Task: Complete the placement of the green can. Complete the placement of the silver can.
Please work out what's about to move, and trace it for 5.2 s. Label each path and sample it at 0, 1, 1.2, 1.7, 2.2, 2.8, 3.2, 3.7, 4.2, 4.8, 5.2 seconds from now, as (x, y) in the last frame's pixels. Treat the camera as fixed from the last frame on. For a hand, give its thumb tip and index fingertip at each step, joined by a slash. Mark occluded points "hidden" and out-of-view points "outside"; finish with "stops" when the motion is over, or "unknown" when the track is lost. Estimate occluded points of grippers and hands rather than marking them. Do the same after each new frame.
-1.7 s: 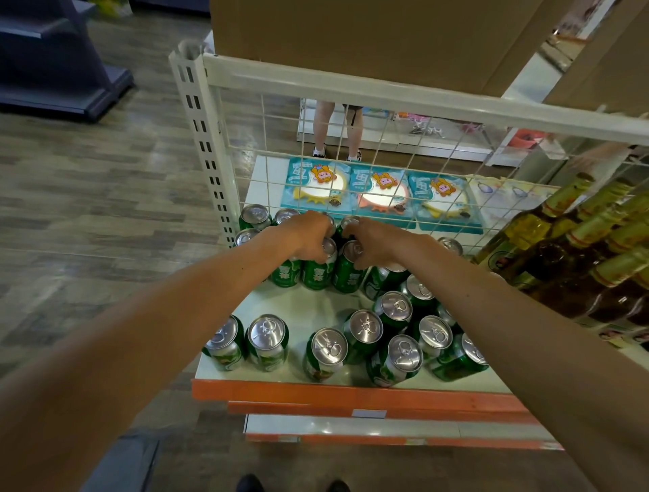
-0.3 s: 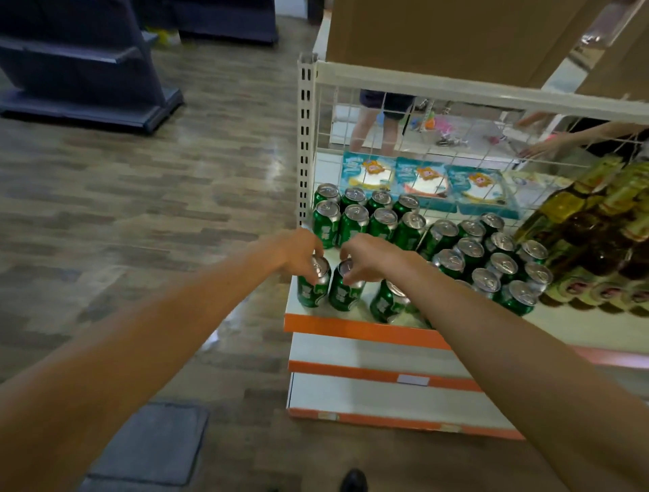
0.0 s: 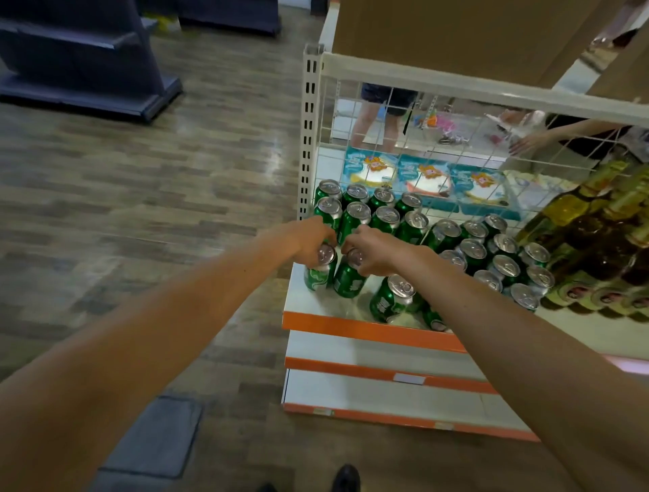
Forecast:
green soda can: (320, 268) (320, 260) (325, 248) (326, 243) (324, 244) (327, 230) stops
green soda can: (351, 274) (355, 269) (356, 248) (355, 245) (354, 245) (369, 252) stops
green soda can: (392, 297) (392, 297) (392, 297) (392, 297) (392, 297) (391, 298) (381, 277) (386, 250) stops
green soda can: (420, 288) (420, 288) (420, 288) (420, 288) (420, 288) (423, 291) (414, 282) (415, 256) stops
left hand: (316, 261)/(332, 241) (324, 256)/(333, 229) (327, 242)/(335, 218) (326, 238)/(333, 216) (323, 237)/(333, 213) (406, 302)/(417, 276) (395, 273)/(385, 253) (395, 245)/(389, 230) (392, 248)/(389, 230) (389, 248)/(387, 231) (394, 250)/(385, 234)
right hand: (361, 267)/(344, 249) (360, 264)/(360, 249) (366, 244)/(362, 228) (360, 243)/(355, 222) (356, 244)/(354, 221) (425, 280)/(429, 267) (425, 277)/(422, 254) (427, 247)/(411, 231) (424, 251)/(416, 236) (429, 254)/(408, 232) (425, 252)/(409, 229)

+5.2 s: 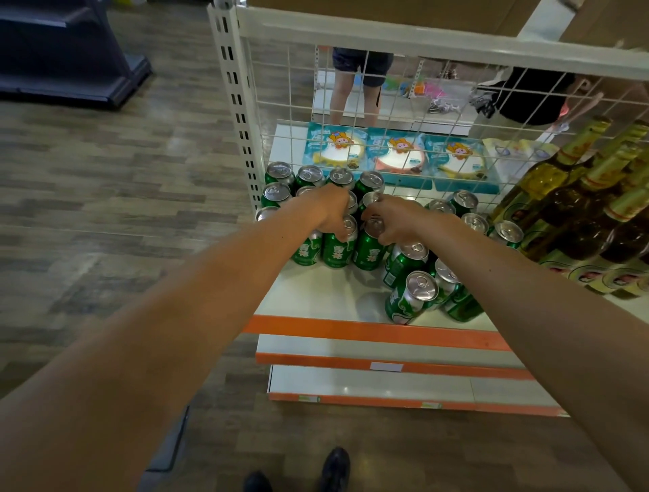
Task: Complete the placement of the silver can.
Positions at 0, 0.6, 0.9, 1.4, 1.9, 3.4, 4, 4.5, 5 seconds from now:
green soda can: (370, 244) (371, 244) (371, 245) (373, 244) (372, 243) (371, 231) stops
green soda can: (412, 297) (412, 297) (412, 297) (412, 297) (412, 297) (403, 295) (307, 281) (305, 275) (305, 276)
green soda can: (405, 262) (405, 262) (405, 262) (405, 262) (405, 262) (414, 250) (363, 296) (342, 295) (342, 290)
left hand: (347, 239)/(338, 220) (330, 234)/(352, 217) (359, 232)/(338, 215) (351, 236)/(346, 211) (341, 237)/(351, 216) (419, 300)/(410, 271) (318, 265)/(292, 259) (307, 279)/(306, 245) (305, 277)/(308, 247)
right hand: (382, 238)/(365, 214) (381, 238)/(364, 216) (377, 230)/(363, 214) (378, 230)/(363, 215) (377, 230)/(365, 215) (408, 252)/(419, 246) (359, 274)/(383, 279) (336, 264)/(367, 281) (345, 277)/(358, 273)

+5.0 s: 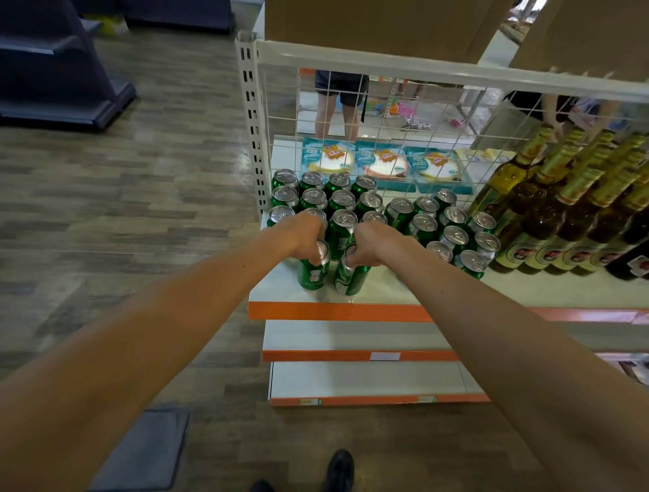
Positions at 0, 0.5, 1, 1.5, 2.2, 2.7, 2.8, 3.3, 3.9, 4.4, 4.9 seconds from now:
green soda can: (313, 267) (309, 262) (309, 262) (311, 262) (308, 265) (311, 257) (314, 238) (285, 154) stops
green soda can: (351, 272) (348, 271) (350, 268) (350, 267) (350, 268) (351, 265) (352, 250) (324, 151) (310, 140) (309, 146) (309, 147)
left hand: (318, 262)/(318, 238) (308, 257)/(319, 234) (316, 256)/(314, 237) (327, 252)/(305, 238) (320, 261)/(307, 243) (319, 252)/(324, 228) (323, 226)/(325, 206) (293, 135)/(291, 122) (288, 143)/(280, 132) (281, 135)/(283, 129) (283, 139)/(285, 131)
right hand: (352, 261)/(364, 256) (347, 264)/(359, 252) (359, 265)/(351, 241) (360, 266)/(358, 249) (361, 265)/(357, 249) (357, 263)/(362, 251) (357, 244)/(359, 233) (327, 147)/(331, 140) (316, 133)/(326, 134) (323, 141)/(318, 145) (311, 158)/(315, 131)

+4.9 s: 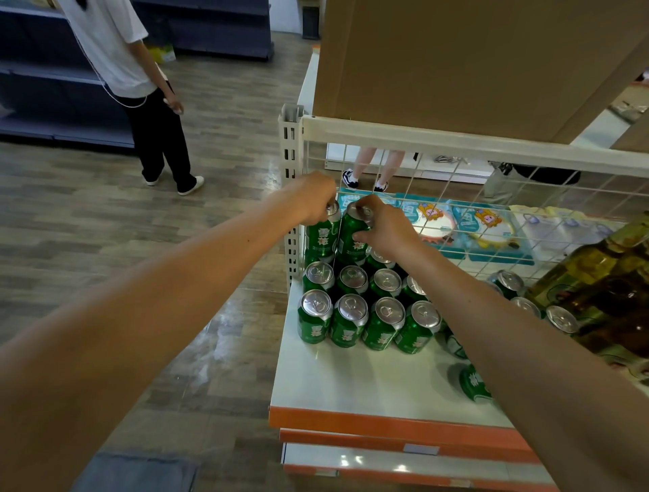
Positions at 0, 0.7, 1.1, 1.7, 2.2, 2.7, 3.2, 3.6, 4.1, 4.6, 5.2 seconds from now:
green soda can: (322, 232) (322, 239) (324, 213) stops
green soda can: (354, 233) (354, 235) (364, 238) (381, 243) stops
green soda can: (454, 306) (454, 306) (454, 306) (454, 309) (486, 271) (421, 242) (400, 240) (399, 241) (397, 240) (398, 239) (402, 239)
green soda can: (486, 297) (486, 297) (486, 297) (484, 293) (508, 268) (462, 244) (432, 241) stops
left hand: (324, 217)/(326, 206) (321, 218)/(320, 218) (409, 230)/(407, 223) (451, 306)/(461, 281) (492, 258)/(466, 240) (443, 218)/(412, 204) (419, 214)/(395, 198) (417, 214)/(391, 207) (408, 232)/(389, 207) (411, 228)/(391, 207) (411, 227)/(393, 209)
right hand: (353, 237)/(360, 206) (355, 237)/(362, 203) (475, 241)/(486, 222) (485, 290)/(488, 285) (510, 252)/(516, 247) (466, 224)/(469, 215) (438, 223)/(428, 207) (446, 227)/(429, 227) (422, 244)/(432, 218) stops

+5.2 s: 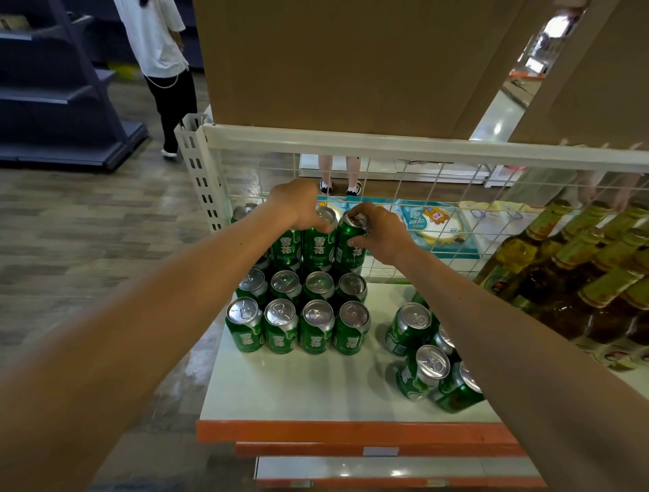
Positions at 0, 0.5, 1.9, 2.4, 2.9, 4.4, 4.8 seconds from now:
green soda can: (437, 285) (437, 285) (437, 285) (437, 285) (437, 285) (330, 269) (242, 261)
left hand: (332, 228)/(308, 212) (333, 236)/(310, 215) (336, 231)/(309, 211) (329, 230)/(312, 217) (430, 264)/(419, 255) (341, 275)/(328, 244) (253, 278)/(239, 267)
right hand: (350, 243)/(352, 215) (349, 244)/(352, 217) (348, 240)/(353, 217) (351, 225)/(351, 218) (453, 259)/(458, 251) (312, 245)/(346, 229) (270, 257)/(289, 254)

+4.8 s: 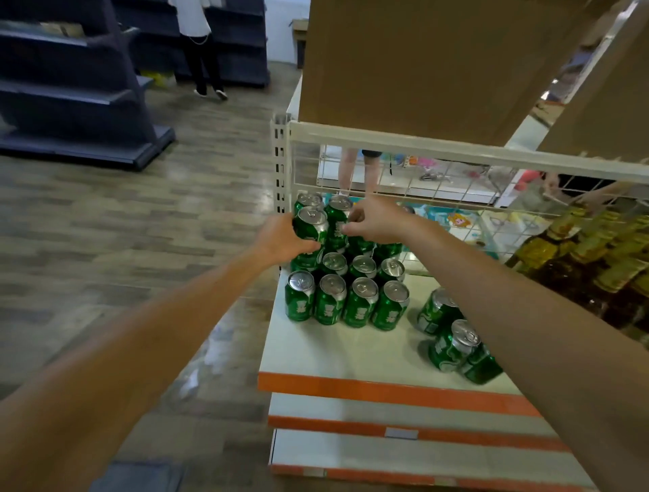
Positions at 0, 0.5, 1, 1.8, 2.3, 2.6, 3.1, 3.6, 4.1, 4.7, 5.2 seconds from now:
green soda can: hidden hidden hidden (451, 266) (375, 225) (353, 235) (345, 240) (345, 239) (347, 250) stops
green soda can: (437, 311) (437, 311) (437, 311) (437, 311) (437, 311) (437, 311) (437, 311) (437, 311) (468, 299) (421, 234) (394, 234)
left hand: (319, 249)/(306, 240) (316, 247)/(299, 245) (359, 225)/(349, 202) (443, 283)/(438, 252) (389, 245)/(357, 224) (366, 242)/(357, 207) (357, 242)/(336, 221) (359, 242)/(334, 210) (443, 271)/(437, 247) (438, 239)/(430, 210) (404, 237)/(393, 197)
right hand: (339, 229)/(351, 230) (356, 247)/(368, 249) (426, 271)/(435, 264) (460, 261)/(445, 236) (370, 226)/(372, 213) (360, 229)/(357, 207) (399, 236)/(403, 225) (445, 261)/(454, 252) (471, 290)/(488, 291) (437, 218)/(431, 197) (396, 214)/(405, 210)

